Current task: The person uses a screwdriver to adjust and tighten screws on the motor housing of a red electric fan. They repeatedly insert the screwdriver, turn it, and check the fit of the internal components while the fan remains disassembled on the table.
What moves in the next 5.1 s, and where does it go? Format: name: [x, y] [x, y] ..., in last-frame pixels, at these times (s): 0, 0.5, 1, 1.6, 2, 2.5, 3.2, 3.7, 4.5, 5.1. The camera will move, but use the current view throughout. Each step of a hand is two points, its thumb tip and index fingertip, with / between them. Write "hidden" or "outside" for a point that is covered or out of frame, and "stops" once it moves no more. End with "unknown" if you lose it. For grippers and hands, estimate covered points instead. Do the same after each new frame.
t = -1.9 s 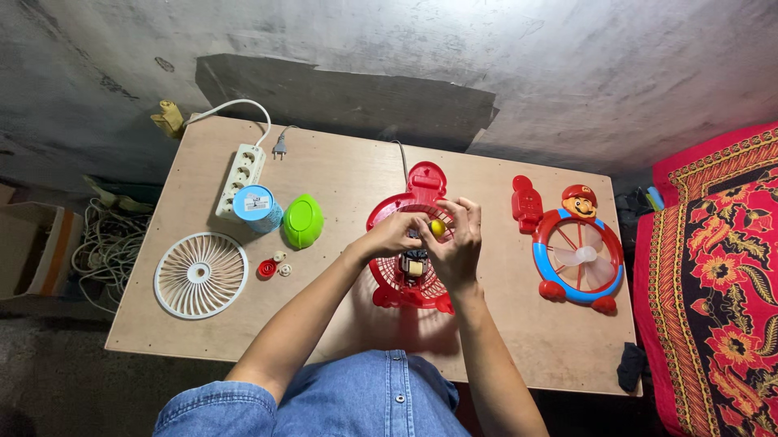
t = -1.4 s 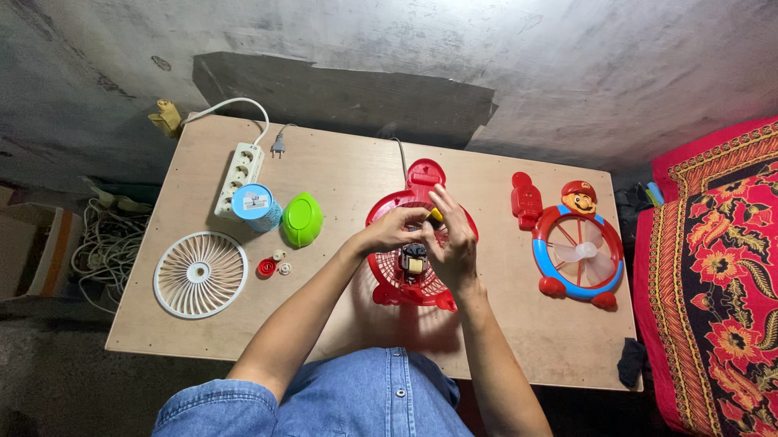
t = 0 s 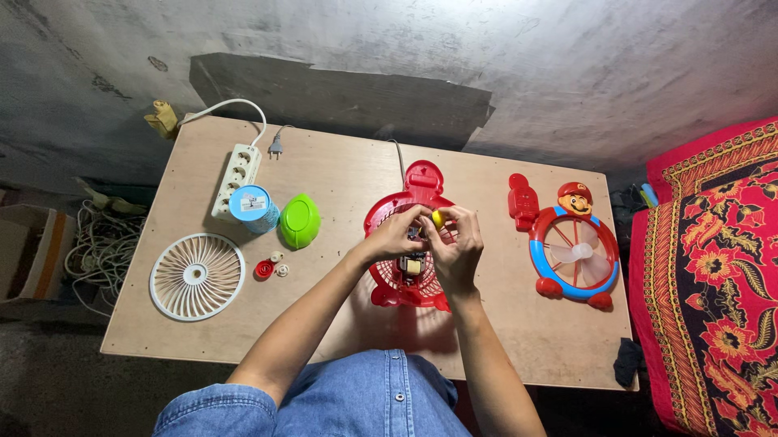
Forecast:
yellow and black screwdriver: [435, 221] [432, 223] [431, 224] [428, 223] [428, 222] [431, 218] [443, 218] [463, 232] [516, 246] [498, 255]
left hand: [424, 242]/[431, 216] [426, 243]/[430, 214] [422, 240]/[427, 221] [425, 241]/[425, 221] [422, 242]/[434, 225] [423, 245]/[435, 212] [422, 244]/[426, 225] [429, 225]/[441, 220] [499, 248]/[511, 216] [499, 263]/[502, 228]
right hand: [428, 219]/[442, 207] [420, 221]/[437, 210] [416, 223]/[436, 208] [413, 222]/[440, 203] [426, 226]/[425, 198] [429, 225]/[436, 201] [432, 218]/[450, 204] [467, 240]/[483, 217] [511, 263]/[516, 254] [490, 270]/[500, 260]

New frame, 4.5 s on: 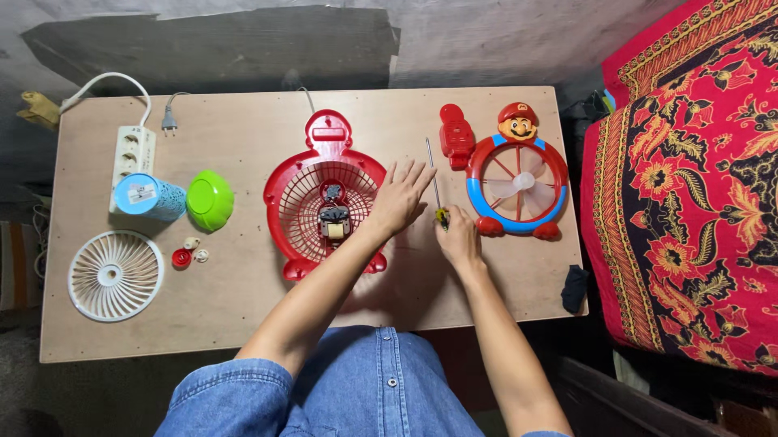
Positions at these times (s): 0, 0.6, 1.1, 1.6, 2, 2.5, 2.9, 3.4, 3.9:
yellow and black screwdriver: [439, 203] [433, 211] [415, 218] stops
left hand: [422, 207]/[431, 170] [427, 221]/[426, 183] [351, 224]/[335, 186] [340, 241]/[328, 210] [339, 242]/[328, 214] [339, 243]/[330, 215] [340, 242]/[330, 213] [345, 244]/[330, 215] [333, 220]/[330, 188]
right hand: [438, 221]/[445, 210] [427, 226]/[439, 214] [390, 207]/[394, 192] [339, 225]/[337, 209] [342, 225]/[337, 212] [343, 227]/[338, 210] [341, 229]/[335, 211] [339, 228]/[334, 210] [341, 214]/[338, 196]

